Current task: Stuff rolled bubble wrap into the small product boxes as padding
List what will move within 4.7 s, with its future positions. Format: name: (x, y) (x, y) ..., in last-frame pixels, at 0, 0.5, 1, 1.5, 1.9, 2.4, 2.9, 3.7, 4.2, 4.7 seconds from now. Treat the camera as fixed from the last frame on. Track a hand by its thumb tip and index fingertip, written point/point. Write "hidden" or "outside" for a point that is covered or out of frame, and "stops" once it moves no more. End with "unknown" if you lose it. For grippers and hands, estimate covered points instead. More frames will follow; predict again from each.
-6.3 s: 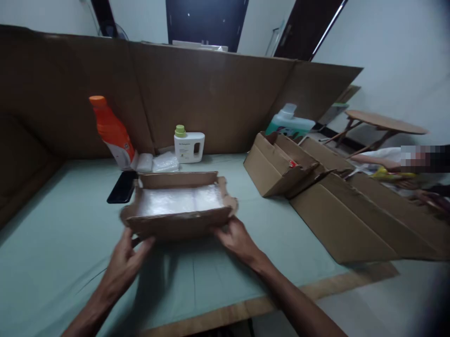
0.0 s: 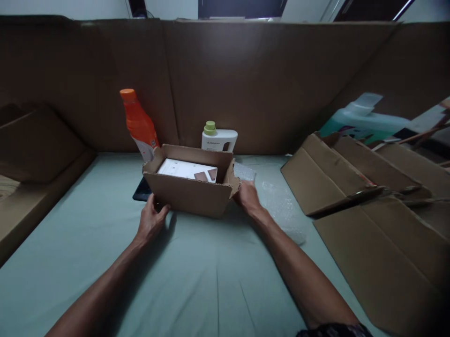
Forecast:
flat bubble wrap sheet: hidden (228, 264) (215, 268) (206, 273) (206, 273) (206, 273) (206, 273) hidden hidden hidden
curled bubble wrap sheet: (283, 212) (283, 212) (283, 212) (283, 212) (286, 223) (217, 331) outside (190, 309) outside (178, 312)
left hand: (170, 203)/(164, 194) (193, 277)/(181, 242) (184, 268)/(191, 236) (173, 201)/(162, 180) (168, 251)/(164, 232) (211, 292)/(196, 252) (157, 302)/(160, 261) (165, 278)/(172, 272) (190, 262)/(210, 246) (186, 307)/(193, 275)
right hand: (238, 184)/(230, 183) (242, 254)/(233, 239) (243, 242)/(243, 237) (217, 198)/(217, 182) (292, 242)/(288, 235) (264, 267)/(261, 250) (248, 271)/(251, 274) (230, 277)/(221, 264) outside/(219, 324) (230, 335)/(211, 320)

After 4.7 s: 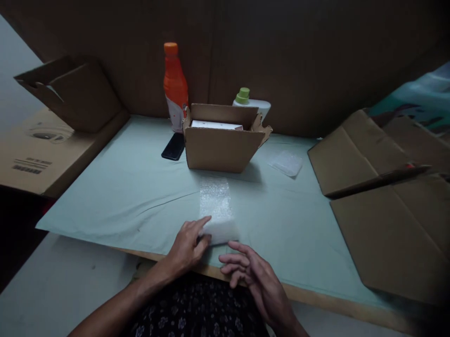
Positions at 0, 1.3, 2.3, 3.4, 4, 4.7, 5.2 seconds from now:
cardboard box with white carton inside: (222, 140) (222, 140) (222, 140) (221, 136) (225, 138) (226, 138) (220, 179)
curled bubble wrap sheet: (217, 213) (213, 218) (225, 205) hidden (248, 129) (241, 156) (241, 156)
left hand: (205, 238)/(212, 219) (203, 216)/(204, 200) (214, 206)/(207, 186) (204, 136)/(215, 131) (205, 135)/(213, 132) (197, 150)/(185, 129) (196, 193)/(187, 171)
right hand: (243, 254)/(227, 246) (222, 227)/(217, 215) (233, 208)/(231, 198) unknown

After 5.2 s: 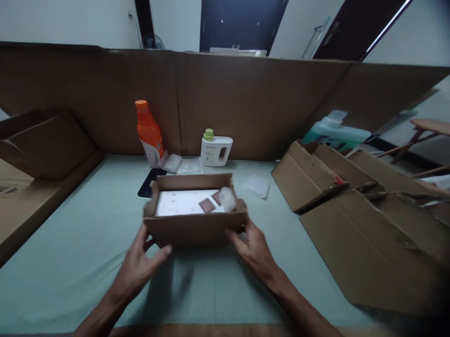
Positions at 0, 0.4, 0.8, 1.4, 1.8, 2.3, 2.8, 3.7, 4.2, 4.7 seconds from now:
cardboard box with white carton inside: (195, 213) (182, 202) (185, 203) (180, 199) (231, 213) (287, 182) (293, 181) stops
small folded bubble wrap piece: (257, 186) (257, 186) (242, 179) (178, 160) stops
cardboard box with red and white pouch inside: (42, 145) (42, 145) (42, 145) (42, 145) (42, 145) (42, 145) (42, 145) (42, 145) (41, 138) (64, 228)
left hand: (171, 234)/(161, 210) (162, 222)/(148, 203) (152, 234)/(137, 218) (161, 225)/(149, 207) (203, 231)/(194, 206) unknown
right hand: (227, 222)/(227, 211) (228, 210)/(226, 188) (245, 180)/(242, 179) (225, 198)/(213, 189) (278, 231)/(267, 214) (288, 224)/(293, 212) (284, 226)/(286, 213) unknown

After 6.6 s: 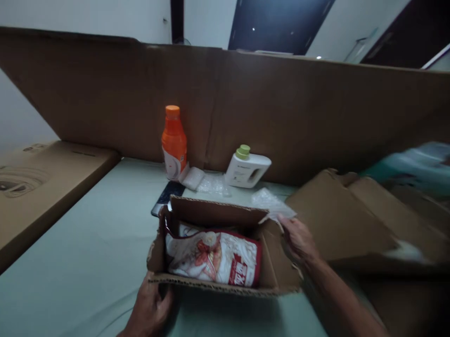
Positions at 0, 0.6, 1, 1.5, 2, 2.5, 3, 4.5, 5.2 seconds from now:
cardboard box with red and white pouch inside: (218, 255) (215, 257) (233, 221) stops
narrow bubble wrap strip: (272, 203) (283, 237) (286, 242) (278, 334) outside outside outside outside (219, 319)
left hand: (171, 284)/(169, 285) (174, 284)/(168, 268) (191, 265)/(177, 233) outside/(201, 297) outside/(182, 298) outside/(161, 291) (173, 305)/(172, 262) outside outside/(204, 296)
right hand: (278, 210)/(272, 216) (251, 291)/(246, 262) (274, 243)/(273, 227) outside outside outside/(222, 318) (299, 322)/(301, 295) outside outside

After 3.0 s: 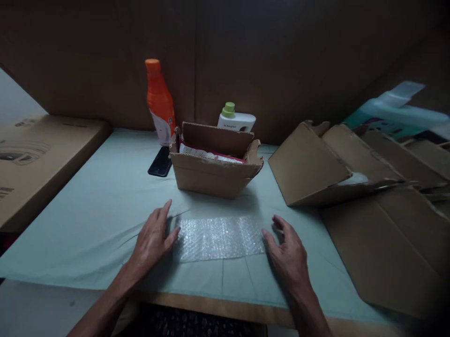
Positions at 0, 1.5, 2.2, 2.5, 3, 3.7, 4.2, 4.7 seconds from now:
narrow bubble wrap strip: (219, 238) (211, 256) (206, 224) (206, 232) (203, 241) (202, 256) (273, 185) (206, 164)
left hand: (174, 224)/(171, 199) (186, 258)/(207, 236) (195, 241)/(196, 216) (191, 250)/(198, 228) (190, 250)/(198, 231) (194, 256)/(189, 226) (192, 166)/(202, 146) (193, 169)/(203, 165)
right hand: (266, 228)/(271, 215) (229, 307)/(220, 288) (222, 249)/(213, 245) (222, 248)/(217, 240) (217, 248)/(209, 238) (211, 266)/(204, 237) (291, 194)/(280, 181) (217, 166)/(219, 171)

